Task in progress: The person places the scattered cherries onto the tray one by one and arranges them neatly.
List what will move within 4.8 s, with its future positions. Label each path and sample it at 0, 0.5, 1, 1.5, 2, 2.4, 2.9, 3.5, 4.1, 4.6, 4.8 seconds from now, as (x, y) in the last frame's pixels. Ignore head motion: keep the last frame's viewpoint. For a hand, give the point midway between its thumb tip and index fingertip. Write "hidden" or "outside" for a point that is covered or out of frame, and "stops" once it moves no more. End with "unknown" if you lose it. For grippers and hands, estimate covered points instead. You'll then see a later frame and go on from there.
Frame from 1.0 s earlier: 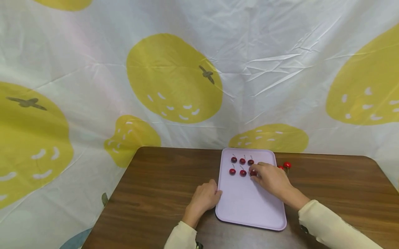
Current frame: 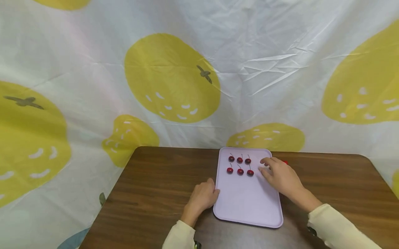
red cherry: hidden (278, 175) (278, 175) (278, 175) (279, 175) (278, 171) (259, 172) (236, 178) (232, 181) stops
right hand: (259, 164) (277, 162) (277, 170) (275, 172) (276, 173) (275, 170) (257, 170) (236, 178) (232, 182) stops

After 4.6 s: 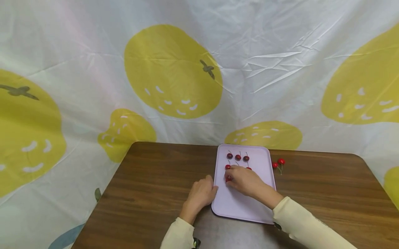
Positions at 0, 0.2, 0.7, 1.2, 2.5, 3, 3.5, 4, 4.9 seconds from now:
right hand: (228, 179) (228, 178) (228, 178) (228, 178) (230, 172) (263, 159) (277, 159) stops

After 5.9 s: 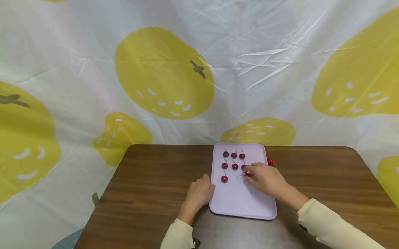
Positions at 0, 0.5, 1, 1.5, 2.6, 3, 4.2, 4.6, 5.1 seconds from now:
bright red cherry: (247, 175) (244, 177) (239, 177) (237, 178) stops
red cherry: (271, 161) (271, 161) (271, 161) (271, 161) (271, 161) hidden hidden (272, 155) (255, 163)
right hand: (245, 173) (241, 175) (237, 175) (234, 176) (246, 167) (266, 155) (267, 158) (269, 155) (254, 162)

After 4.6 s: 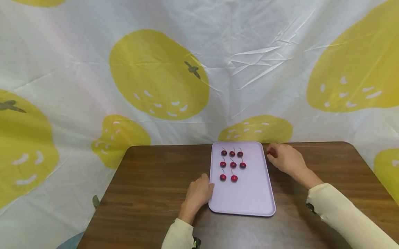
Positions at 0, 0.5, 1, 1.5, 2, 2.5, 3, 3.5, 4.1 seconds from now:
red cherry: (269, 153) (253, 160) (245, 174) (244, 180) stops
right hand: (266, 153) (252, 160) (244, 173) (244, 178) (243, 177) (244, 178) (243, 179) (242, 177) (241, 177)

